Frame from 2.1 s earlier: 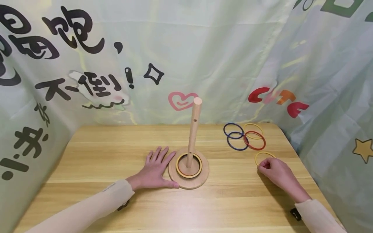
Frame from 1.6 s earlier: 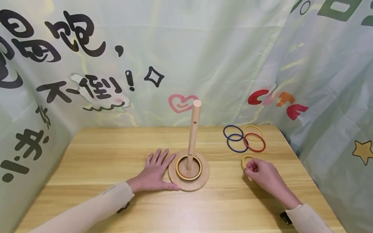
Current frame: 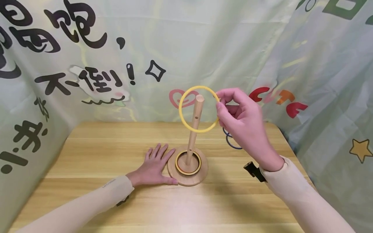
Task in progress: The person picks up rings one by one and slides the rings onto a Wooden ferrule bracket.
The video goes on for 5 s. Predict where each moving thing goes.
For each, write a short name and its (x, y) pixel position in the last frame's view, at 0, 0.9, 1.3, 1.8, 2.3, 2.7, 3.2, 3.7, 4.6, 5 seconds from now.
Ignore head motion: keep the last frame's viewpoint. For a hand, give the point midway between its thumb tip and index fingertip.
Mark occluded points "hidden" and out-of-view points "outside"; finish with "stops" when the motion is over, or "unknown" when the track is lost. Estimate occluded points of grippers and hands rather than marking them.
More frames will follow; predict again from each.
yellow plastic ring: (199, 109) (189, 146) (189, 157) (188, 162) stops
red plastic ring: (253, 139) (253, 139) (253, 139) (253, 139) (253, 139) (253, 139) (252, 139) (254, 139) (230, 160) (221, 151)
right hand: (219, 101) (203, 139) (202, 151) (201, 157) (207, 156) (238, 147) (254, 147) (255, 147) (242, 153) (234, 142)

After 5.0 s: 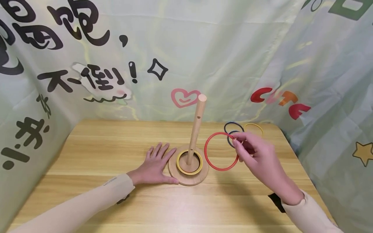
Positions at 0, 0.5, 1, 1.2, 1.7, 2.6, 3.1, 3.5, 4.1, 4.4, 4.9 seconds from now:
red plastic ring: (222, 151) (211, 117) (199, 115) (197, 125) (191, 149) (190, 161) stops
blue plastic ring: (237, 139) (237, 139) (237, 139) (237, 139) (237, 139) (237, 139) (237, 139) (238, 139) (235, 143) (232, 148) (222, 167)
right hand: (235, 143) (230, 112) (217, 111) (214, 120) (204, 143) (204, 155) (228, 147) (237, 147) (235, 153) (235, 153) (227, 157)

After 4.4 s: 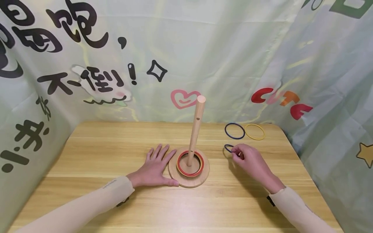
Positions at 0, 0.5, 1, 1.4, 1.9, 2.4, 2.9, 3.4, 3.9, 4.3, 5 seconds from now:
blue plastic ring: (233, 150) (222, 169) (215, 151) (214, 124) (210, 116) (204, 114) (193, 134) (191, 158) (190, 162) stops
right hand: (236, 154) (228, 159) (226, 141) (229, 115) (220, 111) (214, 111) (207, 129) (203, 152) (203, 157) (214, 151) (235, 138)

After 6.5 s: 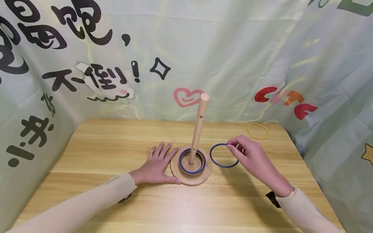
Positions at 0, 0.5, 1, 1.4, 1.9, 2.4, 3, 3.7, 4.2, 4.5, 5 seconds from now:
blue plastic ring: (224, 155) (219, 144) (211, 110) (201, 116) (193, 138) (191, 157) (192, 160) stops
yellow plastic ring: (258, 131) (258, 131) (258, 131) (258, 131) (258, 131) (258, 131) (258, 131) (258, 131) (258, 131) (257, 132) (249, 135)
right hand: (231, 149) (230, 134) (227, 105) (217, 111) (207, 133) (204, 150) (205, 153) (233, 143) (253, 136) (256, 139) (251, 140)

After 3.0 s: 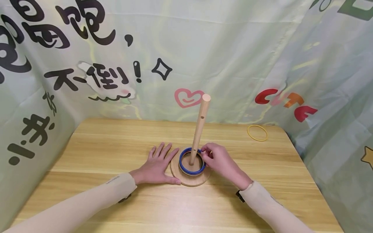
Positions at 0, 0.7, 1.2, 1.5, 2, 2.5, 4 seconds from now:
yellow plastic ring: (258, 133) (258, 133) (258, 133) (257, 133) (249, 136) (234, 145) (199, 118)
right hand: (205, 154) (233, 144) (253, 138) (256, 140) (251, 142) (240, 147) (216, 112)

